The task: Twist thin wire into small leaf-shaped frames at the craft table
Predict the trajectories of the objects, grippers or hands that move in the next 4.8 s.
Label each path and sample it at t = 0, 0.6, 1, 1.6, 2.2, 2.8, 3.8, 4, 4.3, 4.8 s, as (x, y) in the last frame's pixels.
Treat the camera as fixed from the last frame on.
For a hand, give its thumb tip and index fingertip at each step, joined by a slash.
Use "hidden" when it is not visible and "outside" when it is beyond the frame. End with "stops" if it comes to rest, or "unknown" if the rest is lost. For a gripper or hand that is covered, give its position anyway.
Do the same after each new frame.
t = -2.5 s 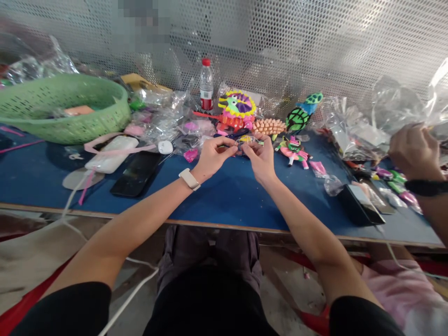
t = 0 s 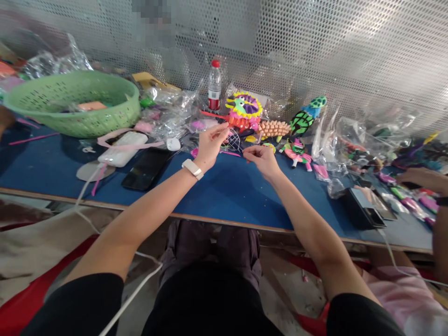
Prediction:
small silver wire mesh frame: (233, 143) (235, 140) (235, 141) (240, 155) (239, 155) (240, 157) (243, 153) stops
left hand: (232, 128)/(230, 128) (238, 134)/(234, 140) (239, 135)/(235, 141) (249, 152)/(241, 151) (243, 149)/(241, 152) (244, 150)/(240, 152) (249, 158)/(242, 144) (246, 155)/(239, 142) (246, 155)/(238, 141) (247, 154)/(235, 140)
right hand: (240, 153)/(241, 154) (241, 153)/(241, 153) (239, 154)/(240, 153) (245, 145)/(245, 145) (239, 149)/(244, 151) (242, 147)/(244, 150) (246, 145)/(248, 148) (245, 144)/(248, 148) stops

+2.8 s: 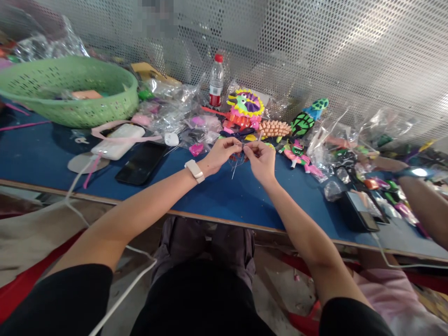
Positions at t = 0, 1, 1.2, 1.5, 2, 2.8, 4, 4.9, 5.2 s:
small silver wire mesh frame: (239, 155) (242, 151) (242, 151) (240, 151) (240, 151) (242, 149) (243, 148) (256, 141) (256, 139)
left hand: (243, 149)/(239, 151) (247, 157)/(241, 143) (245, 154)/(239, 140) (245, 153)/(237, 139) (246, 153)/(235, 138) (248, 151)/(236, 140) (241, 149)/(235, 142) (245, 151)/(238, 153) (240, 148)/(236, 151)
right hand: (241, 145)/(243, 149) (246, 143)/(247, 147) (245, 143)/(247, 146) (244, 143)/(245, 147) (242, 144)/(245, 149) (242, 144)/(244, 147) (242, 143)/(246, 147) (266, 131)/(268, 139) (266, 132)/(269, 140)

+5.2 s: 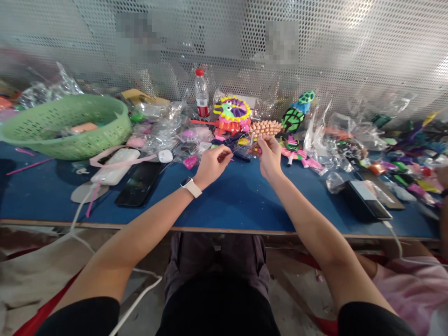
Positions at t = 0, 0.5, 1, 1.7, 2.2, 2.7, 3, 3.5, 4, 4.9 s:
small silver wire mesh frame: (248, 143) (245, 143) (241, 144) (243, 144) (237, 150) stops
left hand: (233, 154)/(230, 157) (228, 153)/(228, 158) (224, 150)/(223, 154) (229, 150)/(224, 150) (237, 157)/(232, 161) (238, 156)/(232, 160) (241, 154)/(233, 160) (241, 158)/(234, 164) stops
right hand: (256, 134)/(261, 141) (253, 135)/(258, 143) (250, 138)/(254, 145) (250, 139)/(253, 145) (242, 144)/(244, 148) stops

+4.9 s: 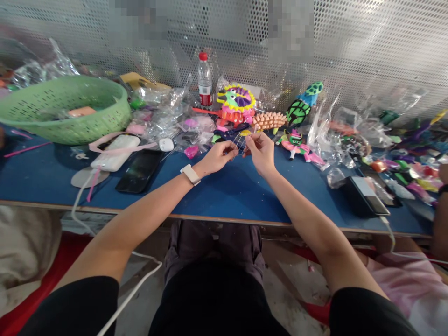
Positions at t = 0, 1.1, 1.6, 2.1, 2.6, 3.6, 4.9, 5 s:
small silver wire mesh frame: (240, 142) (239, 142) (239, 142) (239, 142) (239, 142) (240, 144) (237, 153) (237, 153)
right hand: (246, 136)/(248, 142) (244, 136)/(249, 143) (243, 137)/(248, 143) (241, 136)/(247, 143) (242, 136)/(245, 142) (244, 134)/(243, 141) (237, 139)/(239, 144) (236, 140)/(240, 139)

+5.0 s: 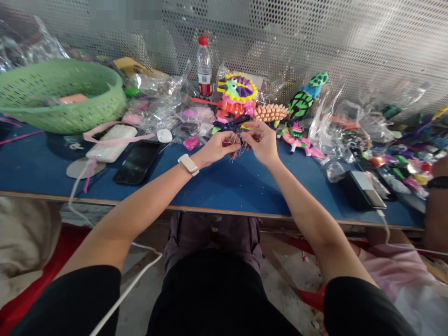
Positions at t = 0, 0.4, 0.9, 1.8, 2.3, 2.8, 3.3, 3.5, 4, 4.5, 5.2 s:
left hand: (250, 144)/(236, 147) (246, 140)/(236, 143) (244, 140)/(237, 144) (239, 143)/(237, 146) (243, 143)/(237, 148) (242, 145)/(239, 148) (247, 145)/(239, 149) (245, 144)/(238, 148) (245, 139)/(235, 145) (244, 143)/(236, 146) (237, 138)/(234, 140)
right hand: (236, 132)/(241, 131) (237, 136)/(236, 132) (238, 134)/(235, 134) (239, 136)/(238, 139) (236, 137)/(239, 142) (234, 138)/(241, 144) (237, 138)/(241, 148) (238, 135)/(241, 143) (239, 134)/(240, 141) (238, 135)/(235, 142) (236, 137)/(236, 144)

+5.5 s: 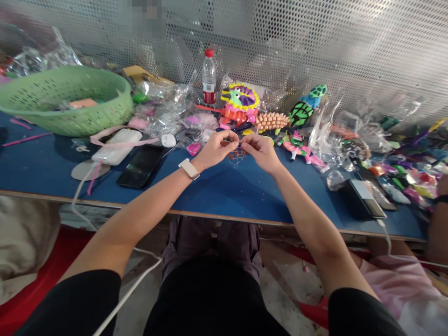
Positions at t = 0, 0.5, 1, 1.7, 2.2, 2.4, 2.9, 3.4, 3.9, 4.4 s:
right hand: (238, 144)/(239, 146) (238, 142)/(240, 142) (241, 143)/(241, 144) (242, 144)/(239, 145) (239, 144)/(238, 145) (238, 144)/(237, 145) (239, 140)/(246, 138) (238, 142)/(241, 143) (238, 141)/(245, 139) (237, 146)/(244, 136)

